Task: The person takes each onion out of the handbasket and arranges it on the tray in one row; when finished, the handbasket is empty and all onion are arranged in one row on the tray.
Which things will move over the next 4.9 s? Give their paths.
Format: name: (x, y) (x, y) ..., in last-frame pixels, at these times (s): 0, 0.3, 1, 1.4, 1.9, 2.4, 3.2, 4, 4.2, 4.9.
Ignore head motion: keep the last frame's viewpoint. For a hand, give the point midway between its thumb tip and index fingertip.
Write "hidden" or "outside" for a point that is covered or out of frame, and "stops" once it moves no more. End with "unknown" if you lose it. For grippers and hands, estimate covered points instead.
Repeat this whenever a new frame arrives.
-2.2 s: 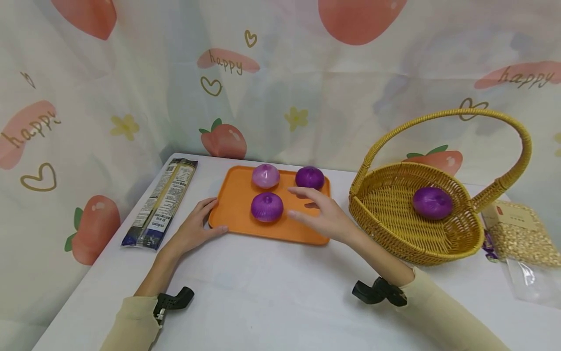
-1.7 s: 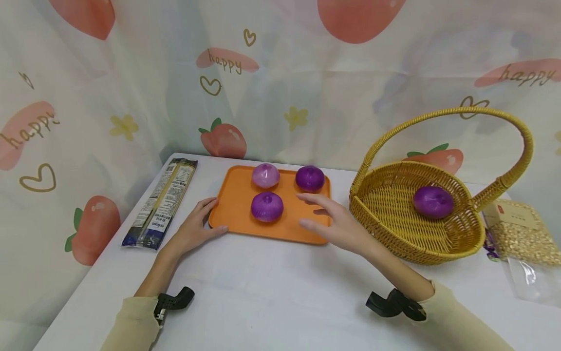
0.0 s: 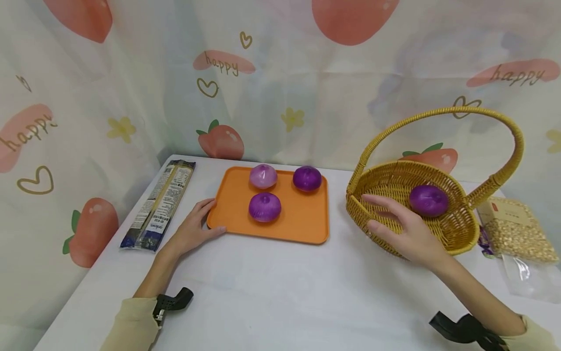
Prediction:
right hand: (374, 210) (390, 208) (416, 200) (427, 194) (427, 190) (429, 186) (425, 187) stops

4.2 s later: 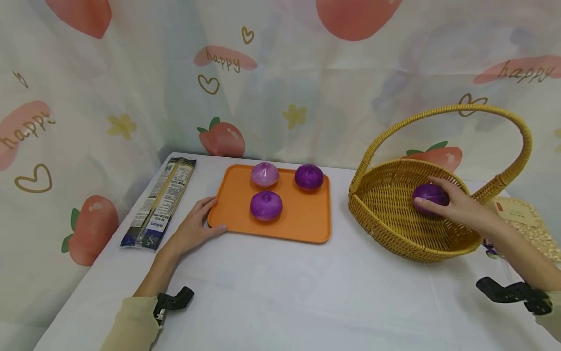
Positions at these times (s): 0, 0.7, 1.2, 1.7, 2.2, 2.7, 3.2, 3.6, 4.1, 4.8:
purple onion: (430, 200) (428, 199) (427, 199) (423, 201) stops
right hand: (433, 188) (432, 189) (432, 186) (428, 191) (422, 193) (421, 193) (419, 193) (417, 194) (417, 195) (422, 193)

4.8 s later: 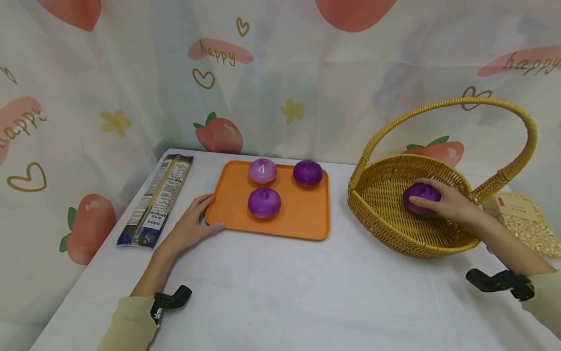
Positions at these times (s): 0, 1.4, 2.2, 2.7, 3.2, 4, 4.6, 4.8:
purple onion: (422, 199) (423, 189) (425, 188) (426, 191) (420, 191) (412, 195) (407, 195) (401, 197)
right hand: (422, 189) (426, 178) (427, 174) (426, 177) (420, 178) (412, 184) (407, 183) (401, 186)

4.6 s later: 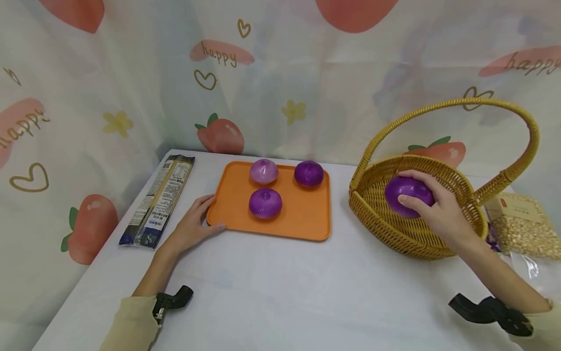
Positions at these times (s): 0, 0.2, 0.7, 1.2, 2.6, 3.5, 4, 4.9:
purple onion: (408, 196) (402, 198) (396, 201) (377, 203) (324, 203) (314, 205) (310, 209) (310, 209)
right hand: (408, 184) (402, 186) (395, 190) (377, 193) (329, 193) (318, 196) (314, 199) (314, 199)

